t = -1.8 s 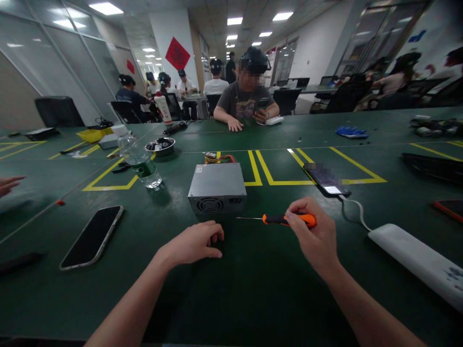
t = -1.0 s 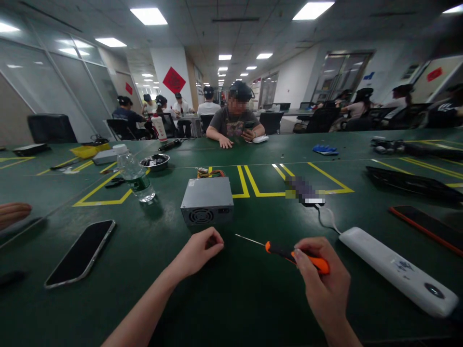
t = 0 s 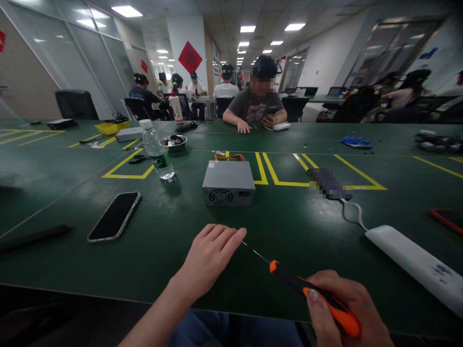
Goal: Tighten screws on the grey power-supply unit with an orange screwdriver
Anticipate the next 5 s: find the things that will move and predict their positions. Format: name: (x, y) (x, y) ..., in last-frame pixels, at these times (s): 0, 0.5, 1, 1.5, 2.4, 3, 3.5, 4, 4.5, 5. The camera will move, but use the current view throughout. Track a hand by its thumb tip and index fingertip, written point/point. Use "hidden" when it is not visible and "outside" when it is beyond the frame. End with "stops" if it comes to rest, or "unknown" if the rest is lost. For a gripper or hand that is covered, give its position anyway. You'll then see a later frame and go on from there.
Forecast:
orange and black screwdriver: (284, 255) (274, 239) (263, 222) (255, 219) (254, 220) (254, 221) (250, 222) (246, 223) (241, 227) (242, 227)
left hand: (234, 245)/(247, 231) (240, 217)/(252, 210) (225, 200)/(226, 200) (229, 203)/(230, 204) (232, 201)/(238, 196) (232, 200)/(236, 195) (232, 200)/(236, 195) (227, 196)/(235, 185) (231, 195)/(237, 184) (233, 197)/(237, 183)

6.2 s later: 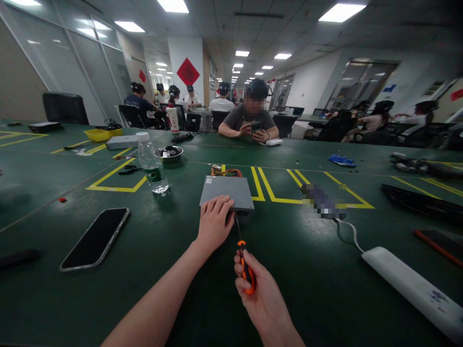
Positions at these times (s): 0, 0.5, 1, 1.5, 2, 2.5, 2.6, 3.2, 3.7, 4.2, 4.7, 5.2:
orange and black screwdriver: (242, 251) (241, 251) (241, 250) (242, 251) (239, 250) (257, 255) (256, 254) (256, 252) (257, 253) (256, 252) (257, 251) (262, 250)
right hand: (242, 250)/(239, 250) (242, 251)/(237, 250) (245, 250)/(237, 250) (243, 248)/(235, 249) (241, 246)/(232, 248) (258, 248)/(249, 251) (258, 247)/(248, 250) (258, 247)/(248, 250) (256, 250)/(252, 251) (258, 255)/(252, 252) (258, 256)/(255, 253) (269, 258)/(262, 248)

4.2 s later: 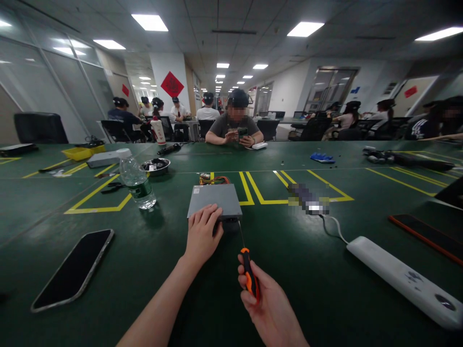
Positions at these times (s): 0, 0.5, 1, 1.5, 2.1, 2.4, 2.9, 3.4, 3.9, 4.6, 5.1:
orange and black screwdriver: (246, 258) (247, 258) (252, 256) (255, 254) (254, 251) (250, 252) (254, 251) (250, 253) (248, 254) (237, 253) (237, 252)
right hand: (248, 261)/(243, 259) (248, 262)/(245, 259) (258, 263)/(252, 253) (259, 269)/(257, 253) (254, 272)/(255, 254) (253, 273)/(250, 259) (258, 270)/(254, 260) (252, 274)/(247, 262) (249, 275)/(249, 260) (244, 276)/(237, 262) (246, 275)/(238, 260)

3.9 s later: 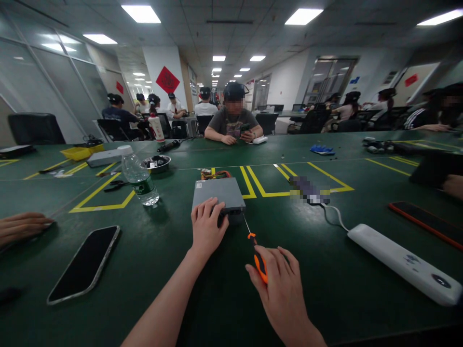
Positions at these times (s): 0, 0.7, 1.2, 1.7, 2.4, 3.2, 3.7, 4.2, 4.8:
orange and black screwdriver: (254, 243) (243, 243) (243, 242) (246, 240) (236, 247) (235, 248) stops
right hand: (256, 262)/(255, 249) (251, 264)/(244, 251) (253, 262)/(244, 250) (252, 262)/(242, 250) (247, 286)/(233, 269) (239, 291)/(233, 272) (236, 295)/(228, 273) (237, 289)/(228, 272) (237, 290)/(229, 276)

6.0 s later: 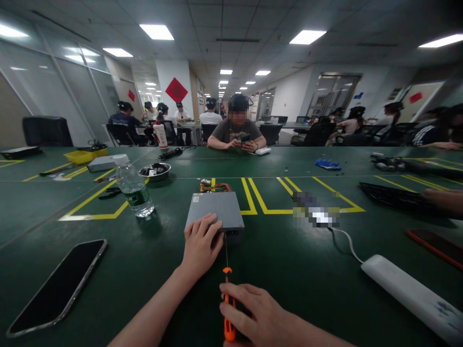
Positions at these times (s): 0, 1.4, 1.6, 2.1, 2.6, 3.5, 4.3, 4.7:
orange and black screwdriver: (228, 280) (252, 273) (252, 273) (251, 273) (249, 274) (243, 279) (253, 274) (249, 276)
left hand: (220, 234)/(223, 225) (222, 234)/(223, 226) (222, 234)/(223, 225) (222, 234)/(222, 226) (222, 234)/(222, 226) (201, 242)/(205, 254) (209, 237)/(217, 222) (207, 235)/(216, 224)
right hand: outside/(221, 309) (263, 327)/(251, 308) (262, 328)/(251, 308) (263, 327)/(252, 307) (261, 334)/(247, 305) (245, 341)/(238, 310) (259, 315)/(253, 303) (260, 328)/(247, 303)

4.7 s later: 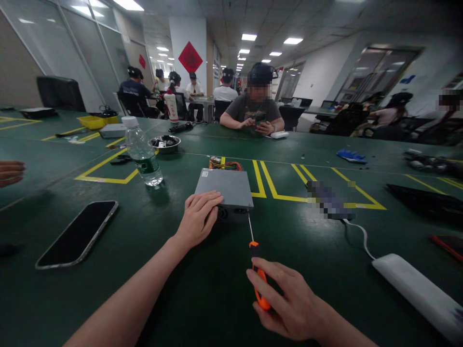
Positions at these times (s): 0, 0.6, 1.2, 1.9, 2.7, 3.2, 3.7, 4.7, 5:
orange and black screwdriver: (255, 253) (254, 254) (251, 255) (248, 254) (247, 255) (242, 262) (239, 253) (233, 253) (231, 253)
left hand: (215, 209)/(225, 200) (222, 212)/(225, 201) stops
right hand: (263, 301)/(251, 276) (253, 309)/(253, 282) (252, 308)/(247, 281) (247, 303)/(242, 280) (244, 307)/(237, 275) (248, 324)/(242, 289) (242, 305)/(236, 276) (233, 307)/(226, 282) (230, 307)/(221, 281)

